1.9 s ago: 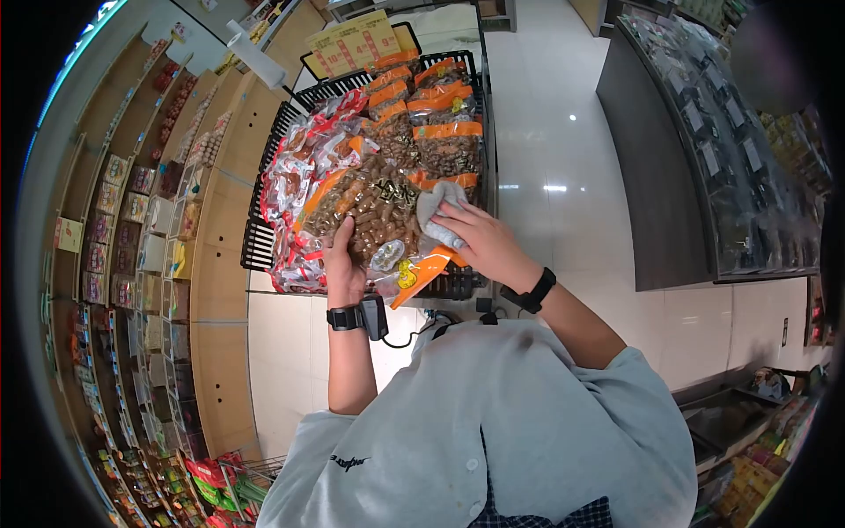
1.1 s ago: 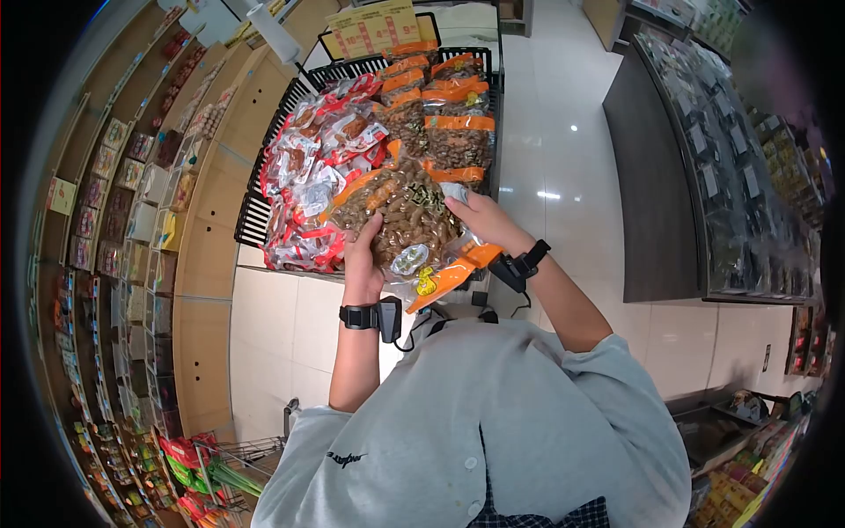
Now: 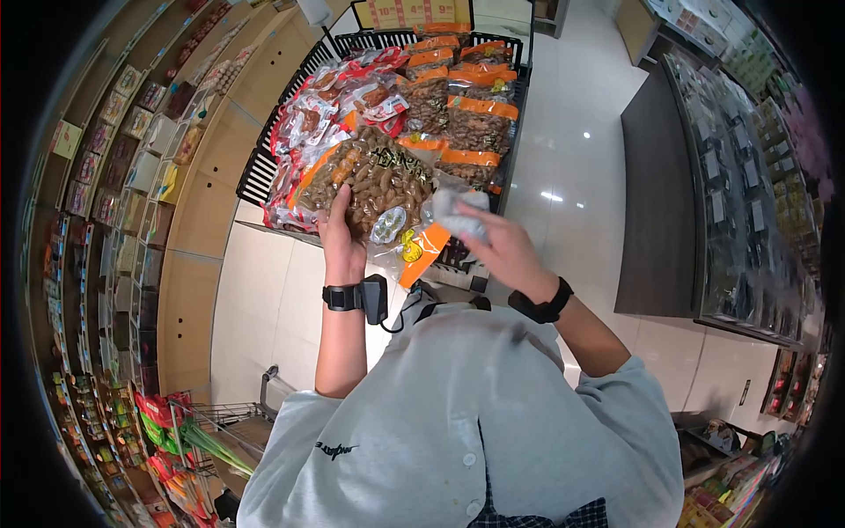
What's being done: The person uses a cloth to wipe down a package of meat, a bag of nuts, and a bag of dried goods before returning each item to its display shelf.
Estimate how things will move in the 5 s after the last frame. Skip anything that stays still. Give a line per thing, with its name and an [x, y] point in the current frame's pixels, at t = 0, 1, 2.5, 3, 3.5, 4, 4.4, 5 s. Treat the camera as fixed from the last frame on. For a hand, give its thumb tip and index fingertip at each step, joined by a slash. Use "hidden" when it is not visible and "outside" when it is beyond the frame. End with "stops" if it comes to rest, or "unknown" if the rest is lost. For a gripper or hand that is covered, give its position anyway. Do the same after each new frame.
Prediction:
orange-edged bag of nuts: [380, 198] [438, 216] [461, 193] [506, 178] [436, 222] [425, 226] [452, 231] [416, 217]
gray cloth: [458, 211] [464, 152] hidden hidden [494, 181] [446, 171] [413, 203] [463, 193]
left hand: [348, 189]/[342, 180] [444, 251]/[428, 197] [442, 232]/[459, 195] [423, 211]/[433, 200] [387, 201]/[411, 192] [395, 209]/[400, 200] [422, 224]/[423, 214] [376, 205]/[382, 199]
right hand: [463, 241]/[461, 213] [445, 167]/[450, 144] [476, 197]/[462, 175] [537, 202]/[506, 183] [526, 176]/[488, 144] [457, 203]/[464, 148] [414, 235]/[401, 208] [461, 214]/[459, 191]

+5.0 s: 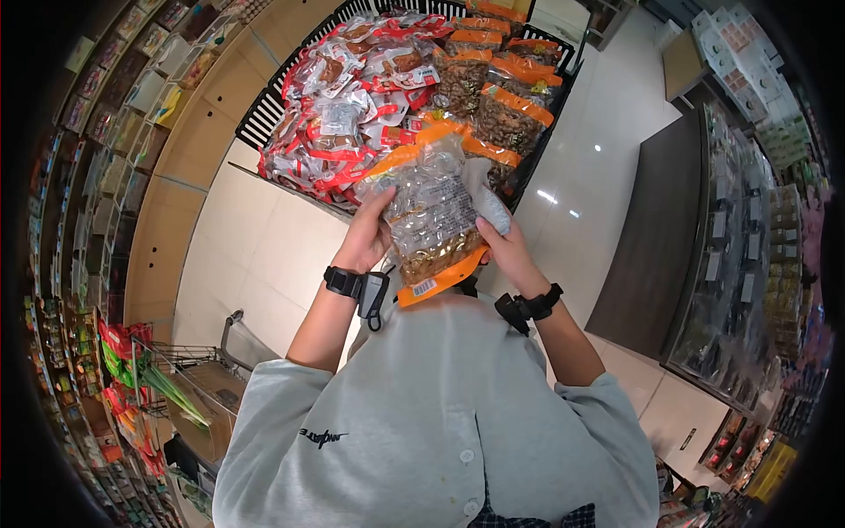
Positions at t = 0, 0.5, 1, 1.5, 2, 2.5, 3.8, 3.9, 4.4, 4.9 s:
orange-edged bag of nuts: [430, 211] [421, 191] [409, 192] [393, 185] [399, 169] [405, 144] [392, 107] [417, 95] [448, 97] [446, 106]
gray cloth: [486, 198] [499, 200] [479, 202] [461, 203] [409, 213] [465, 150] [434, 88] [469, 84] [485, 97] [489, 71]
left hand: [391, 189]/[397, 181] [384, 182]/[391, 168] [377, 182]/[373, 166] [368, 176]/[363, 164] [350, 175]/[384, 166] [362, 134]/[381, 135] [369, 101]/[376, 90] [395, 94]/[399, 76] [430, 104]/[422, 91] [433, 96]/[426, 93]
right hand: [480, 221]/[482, 193] [504, 237]/[496, 206] [489, 231]/[486, 211] [466, 218]/[465, 190] [423, 259]/[387, 228] [456, 168]/[462, 146] [420, 104]/[433, 86] [451, 89]/[468, 83] [483, 92]/[490, 93] [498, 84]/[502, 81]

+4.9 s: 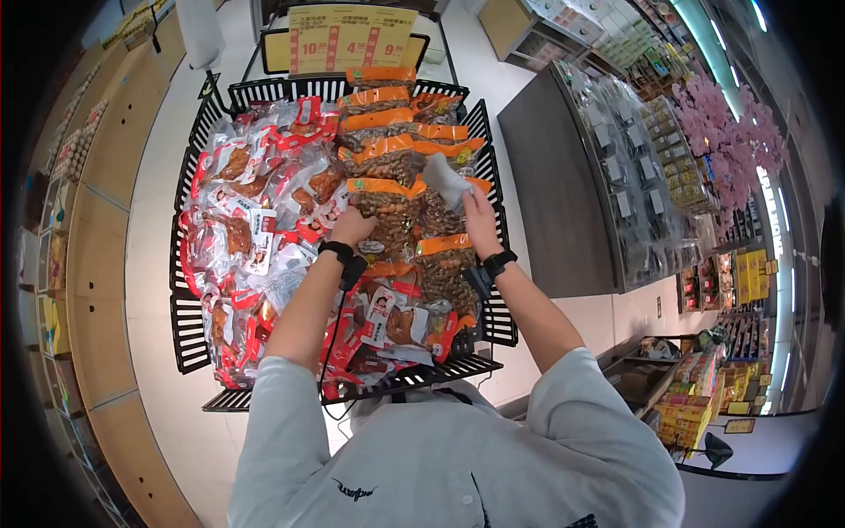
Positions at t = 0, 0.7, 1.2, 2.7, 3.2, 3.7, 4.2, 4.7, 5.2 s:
gray cloth: [446, 180] [507, 371] [636, 357] [607, 201] [604, 162] [584, 108] [566, 79] [582, 71] [593, 72]
left hand: [377, 218]/[356, 212] [509, 370]/[493, 343] [641, 349]/[638, 340] [608, 195]/[603, 193] [603, 155]/[599, 153] [583, 102]/[581, 102] [565, 73]/[564, 74] [582, 65]/[581, 67] [594, 68]/[593, 71]
right hand: [467, 196]/[462, 186] [569, 374]/[553, 377] [563, 434]/[557, 435] [629, 277]/[627, 272] [639, 219]/[628, 221] [608, 186]/[601, 188] [594, 154]/[587, 159] [631, 129]/[622, 131] [632, 123]/[622, 119]

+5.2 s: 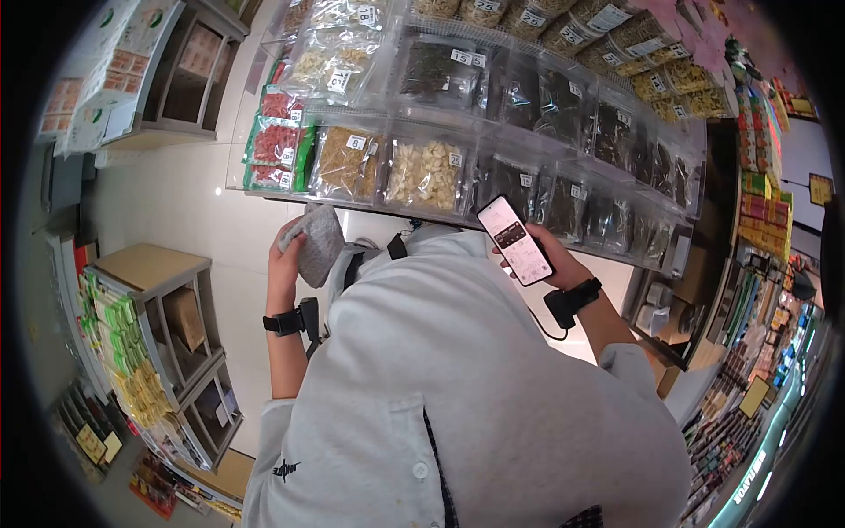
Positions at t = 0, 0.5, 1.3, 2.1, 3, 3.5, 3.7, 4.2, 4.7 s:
gray cloth: [317, 243] [283, 242] [239, 241] [245, 224] [387, 210] [389, 218] [385, 209] [348, 168] [416, 164]
black smartphone: [514, 240] [468, 300] [409, 335] [424, 317] hidden hidden hidden hidden hidden
right hand: [527, 224]/[499, 235] [481, 287]/[458, 291] [411, 345]/[414, 334] [415, 328]/[418, 308] [519, 310]/[504, 294] [499, 306]/[497, 296] [495, 297]/[496, 291] [474, 292]/[474, 284] [441, 180]/[443, 148]

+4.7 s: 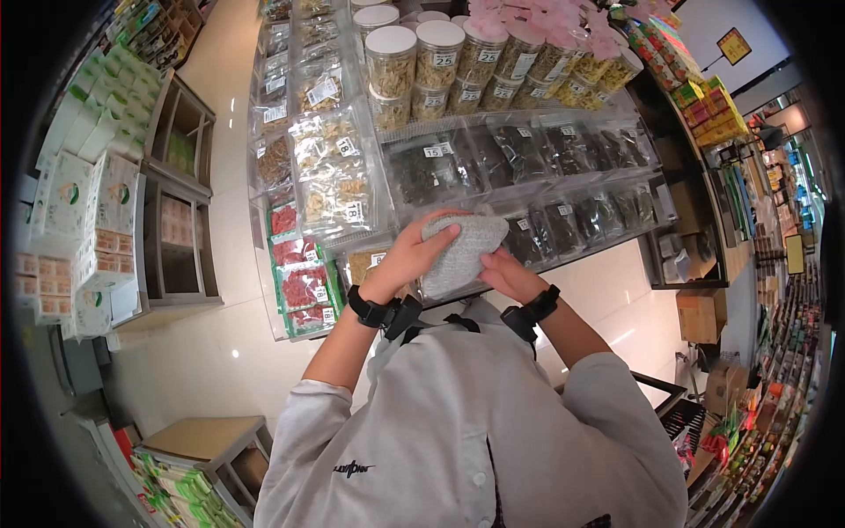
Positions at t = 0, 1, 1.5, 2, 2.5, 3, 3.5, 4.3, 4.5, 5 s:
gray cloth: [459, 252] [555, 241] [507, 253] [455, 303] [463, 308] [404, 373] [379, 376] [382, 393] [414, 366] [399, 363]
clear bag of dark dried goods: [429, 169] [438, 171] [470, 239] [444, 372] [431, 351] [394, 310] [366, 317] [373, 314] [354, 323] [382, 341]
left hand: [459, 229]/[469, 217] [452, 170]/[450, 168] [486, 236]/[506, 231] [399, 368]/[403, 353] [386, 372]/[404, 340] [361, 361]/[387, 332] [334, 363]/[358, 333] [319, 356]/[342, 329] [302, 358]/[315, 339] [323, 370]/[342, 344]
right hand: [481, 255]/[465, 232] [568, 235]/[554, 233] [517, 224]/[492, 234] [457, 348]/[441, 320] [465, 341]/[466, 303] [429, 397]/[389, 387] [410, 399]/[368, 389] [427, 410]/[386, 420] [444, 383]/[409, 390] [432, 379]/[391, 380]

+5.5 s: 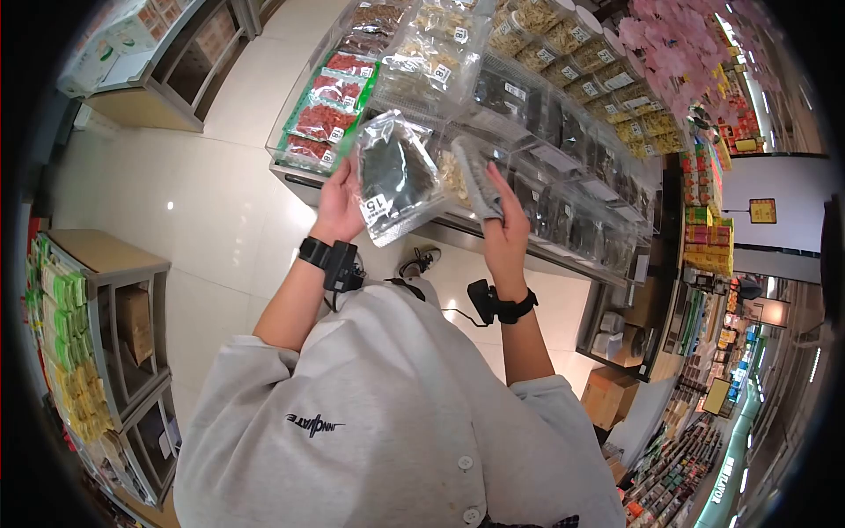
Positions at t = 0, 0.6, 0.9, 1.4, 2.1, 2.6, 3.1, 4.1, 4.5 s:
gray cloth: [477, 178] [448, 190] [449, 183] [474, 200] [472, 182] [467, 174] [439, 161] [453, 201] [469, 186]
clear bag of dark dried goods: [396, 176] [402, 170] [399, 159] [422, 169] [445, 168] [429, 192] [411, 204] [412, 158] [437, 168]
left hand: [350, 159]/[375, 149] [379, 155]/[400, 148] [371, 145]/[397, 140] [390, 144]/[411, 139] [430, 174]/[410, 145] [396, 172]/[431, 182] [396, 174]/[424, 190] [382, 148]/[411, 146] [417, 165]/[441, 172]
right hand: [490, 220]/[478, 175] [455, 230]/[431, 189] [448, 228]/[417, 198] [483, 190]/[476, 174] [461, 201]/[471, 176] [441, 198]/[452, 157] [420, 203]/[424, 160] [433, 246]/[424, 205] [435, 224]/[434, 181]

